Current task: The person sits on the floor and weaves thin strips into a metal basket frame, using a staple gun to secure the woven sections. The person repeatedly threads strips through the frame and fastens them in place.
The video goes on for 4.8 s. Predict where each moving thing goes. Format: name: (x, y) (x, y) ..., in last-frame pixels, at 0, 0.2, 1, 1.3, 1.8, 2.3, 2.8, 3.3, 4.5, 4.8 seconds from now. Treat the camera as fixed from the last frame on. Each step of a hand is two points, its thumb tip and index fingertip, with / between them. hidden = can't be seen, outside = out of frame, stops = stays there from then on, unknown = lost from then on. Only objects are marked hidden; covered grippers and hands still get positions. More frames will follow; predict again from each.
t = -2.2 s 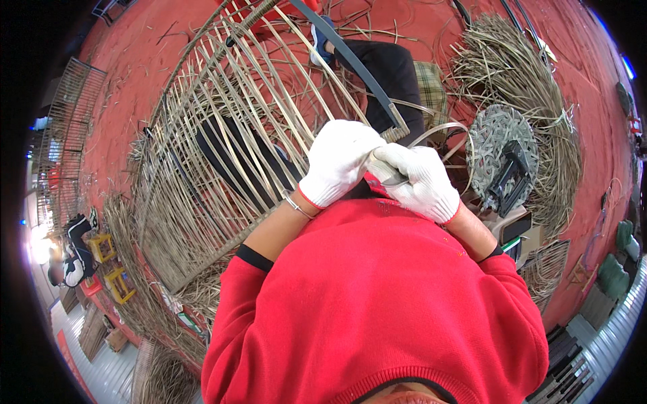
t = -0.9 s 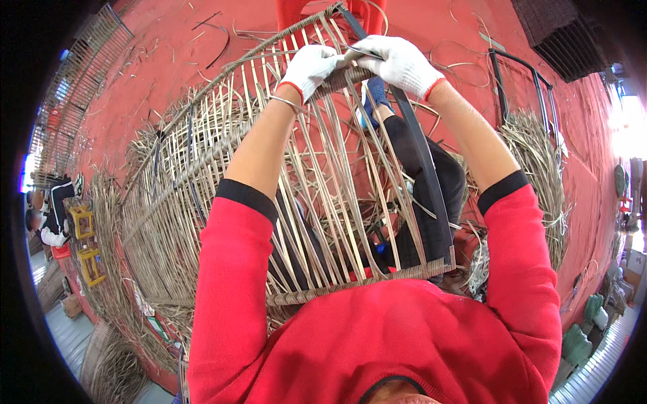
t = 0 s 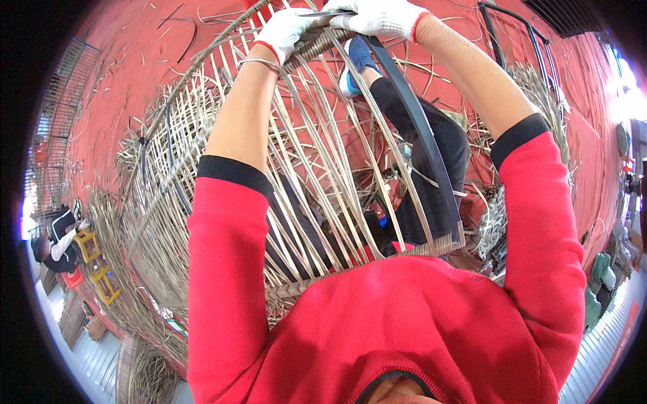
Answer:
small metal cutting blade: (323, 14) (323, 19) (322, 30) (322, 34) (324, 31) (337, 45) (350, 61) (366, 81) hidden hidden
tan weaving strip: (329, 141) (327, 142) (387, 150) (384, 147) (384, 147) (389, 145) (384, 125) (388, 134) (385, 136) (384, 155)
left hand: (322, 17)/(325, 21) (324, 21)/(315, 33) (331, 35)/(334, 25) (326, 38)/(307, 35) (326, 32)/(323, 38) (331, 28)/(334, 31) (340, 22)/(342, 37) (339, 21)/(341, 40) (338, 11)/(342, 4) (321, 8)/(323, 8)
right hand: (334, 23)/(330, 18) (333, 31)/(332, 27) (344, 47)/(342, 36) (346, 44)/(344, 33) (348, 45)/(345, 32) (350, 31)/(360, 20) (360, 47)/(356, 15) (384, 69)/(363, 41) (315, 3)/(327, 3) (409, 13)/(407, 15)

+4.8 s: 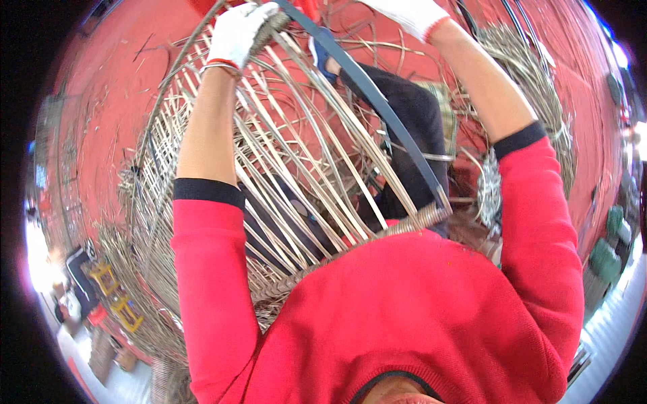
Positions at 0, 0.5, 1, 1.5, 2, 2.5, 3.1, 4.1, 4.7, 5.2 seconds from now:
metal basket frame with woven strips: (268, 162) (273, 159) (273, 169) (273, 165) (263, 166) (274, 184) (273, 195) (246, 187) (237, 170) (267, 154)
small metal cutting blade: hidden (440, 194) hidden hidden hidden (428, 228) (416, 208) (415, 210) (447, 197) (436, 142)
tan weaving strip: (359, 136) (328, 121) (322, 122) (319, 125) (331, 124) (348, 123) (361, 128) (360, 116) (351, 111) hidden
left hand: (266, 11)/(270, 10) outside/(253, 4) (256, 4)/(255, 13) (255, 6)/(259, 15) (260, 5)/(262, 13) (259, 4)/(262, 14) outside/(270, 5) (284, 0)/(281, 11) (277, 9)/(277, 22) (266, 28)/(266, 23)
right hand: outside (429, 213)/(411, 191) (403, 189)/(399, 204) (397, 187)/(393, 204) (426, 221)/(441, 182) (417, 223)/(442, 183) (412, 217)/(441, 176) (419, 224)/(445, 174) (438, 213)/(445, 169) (436, 154)/(436, 148)

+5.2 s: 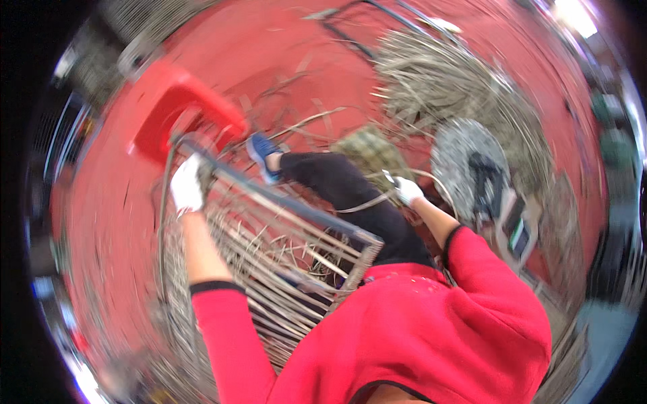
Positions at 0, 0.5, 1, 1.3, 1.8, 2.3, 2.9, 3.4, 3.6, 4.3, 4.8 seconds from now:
metal basket frame with woven strips: (253, 258) (250, 276) (246, 265) (239, 273) (245, 289) (238, 291) (234, 282) stops
left hand: (204, 164)/(204, 159) (192, 159)/(200, 162) (196, 154)/(203, 164) (196, 155)/(201, 166) (192, 169)/(194, 175) (146, 199)/(156, 196) (210, 245)/(207, 240) (198, 246)/(193, 241) (193, 248)/(187, 244) (187, 230)/(180, 227) (172, 247)/(167, 242)
right hand: (394, 187)/(392, 183) (452, 177)/(461, 164) (402, 170)/(400, 150) (313, 244)/(308, 223) (322, 264)/(318, 229) (316, 234)/(310, 209) (333, 212)/(320, 191) (352, 189)/(341, 177) (350, 189)/(338, 177) (335, 198)/(322, 179) (347, 214)/(330, 192)

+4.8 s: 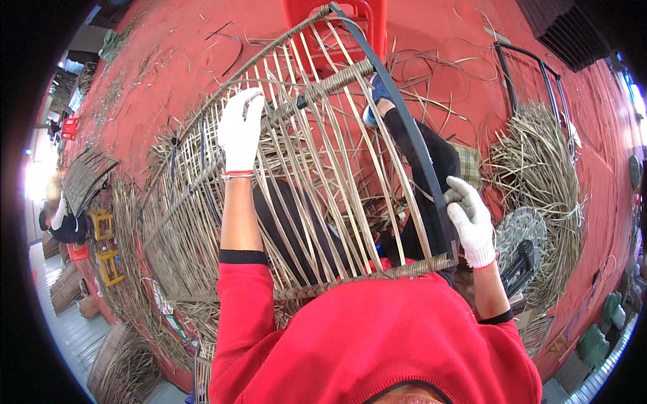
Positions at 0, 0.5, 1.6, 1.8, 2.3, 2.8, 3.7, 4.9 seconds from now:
metal basket frame with woven strips: (283, 177) (283, 177) (277, 203) (283, 207) (299, 213) (299, 213) (277, 204) (304, 216)
long tan weaving strip: (332, 177) (344, 176) (359, 197) (363, 201) (365, 210) (377, 244) (368, 204) (386, 221)
left hand: (259, 100)/(257, 92) (284, 89)/(288, 83) (324, 123)/(323, 112) (344, 153)/(346, 139) (353, 161)/(343, 143) (371, 218)/(371, 217) (374, 241)/(375, 233) (391, 254)/(397, 243)
right hand: (449, 209)/(450, 180) (474, 211)/(478, 189) (430, 189)/(436, 157) (429, 185)/(435, 155) (497, 221)/(507, 206) (461, 242)/(462, 233) (381, 238)/(361, 234) (391, 235)/(382, 233)

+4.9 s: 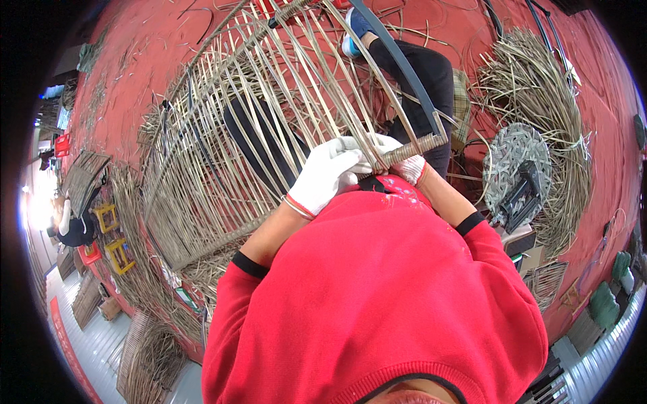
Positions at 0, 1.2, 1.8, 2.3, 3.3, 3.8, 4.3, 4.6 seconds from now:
metal basket frame with woven strips: (263, 126) (264, 122) (267, 116) (270, 124) (261, 107) (250, 99) (161, 105) (129, 150)
long tan weaving strip: (354, 126) (345, 133) (428, 58) (438, 34) (424, 71) (402, 77) (367, 67) (305, 17)
left hand: (358, 153)/(366, 145) (336, 106)/(344, 107) (286, 16)/(285, 28) (279, 20)/(279, 17) (280, 17)/(280, 23) (271, 19)/(262, 31) (149, 61)/(122, 81) (154, 137)/(113, 158)
right hand: (365, 144)/(357, 147) (383, 144)/(381, 145) (474, 100)/(468, 89) (498, 83)/(493, 74) (474, 130)/(473, 128) (464, 170)/(458, 169) (431, 171)/(426, 169) (401, 150)/(404, 154)

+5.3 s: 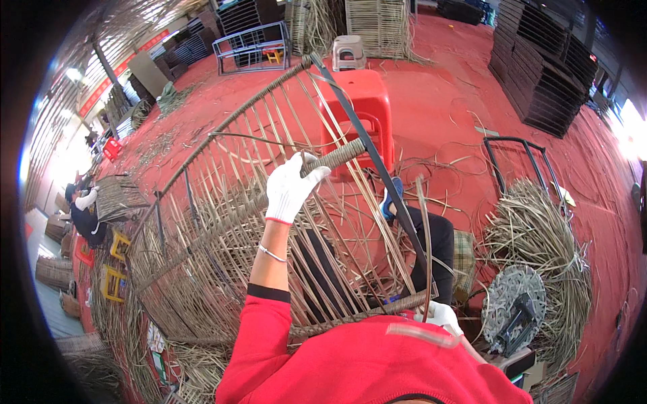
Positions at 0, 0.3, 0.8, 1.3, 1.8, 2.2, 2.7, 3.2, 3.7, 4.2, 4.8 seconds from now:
metal basket frame with woven strips: (273, 222) (299, 234) (309, 240) (316, 236) (318, 235) (321, 241) (321, 239) (320, 237) (323, 238) (324, 237) (323, 219)
long tan weaving strip: (427, 232) (437, 251) (393, 222) (401, 229) (374, 152) (408, 120) (414, 124) (395, 156) (385, 155) (384, 155) (382, 192)
left hand: (328, 171)/(312, 166) (346, 178)/(335, 178) (336, 150)/(332, 145) (346, 137)/(345, 132) (346, 135)/(346, 136) (349, 139)/(349, 140) (348, 140)/(348, 140) (346, 138)/(348, 144) (347, 143)/(347, 142) (349, 143)/(350, 141) (339, 126)/(336, 120)
right hand: (413, 315)/(416, 309) (426, 328)/(428, 327) (438, 336)/(441, 337) (456, 351)/(461, 353) (376, 145)/(377, 147) (431, 107)/(438, 116) (519, 121)/(513, 106) (352, 149)/(352, 153) (363, 155)/(362, 161) (363, 162)/(363, 169) (397, 222)/(396, 224)

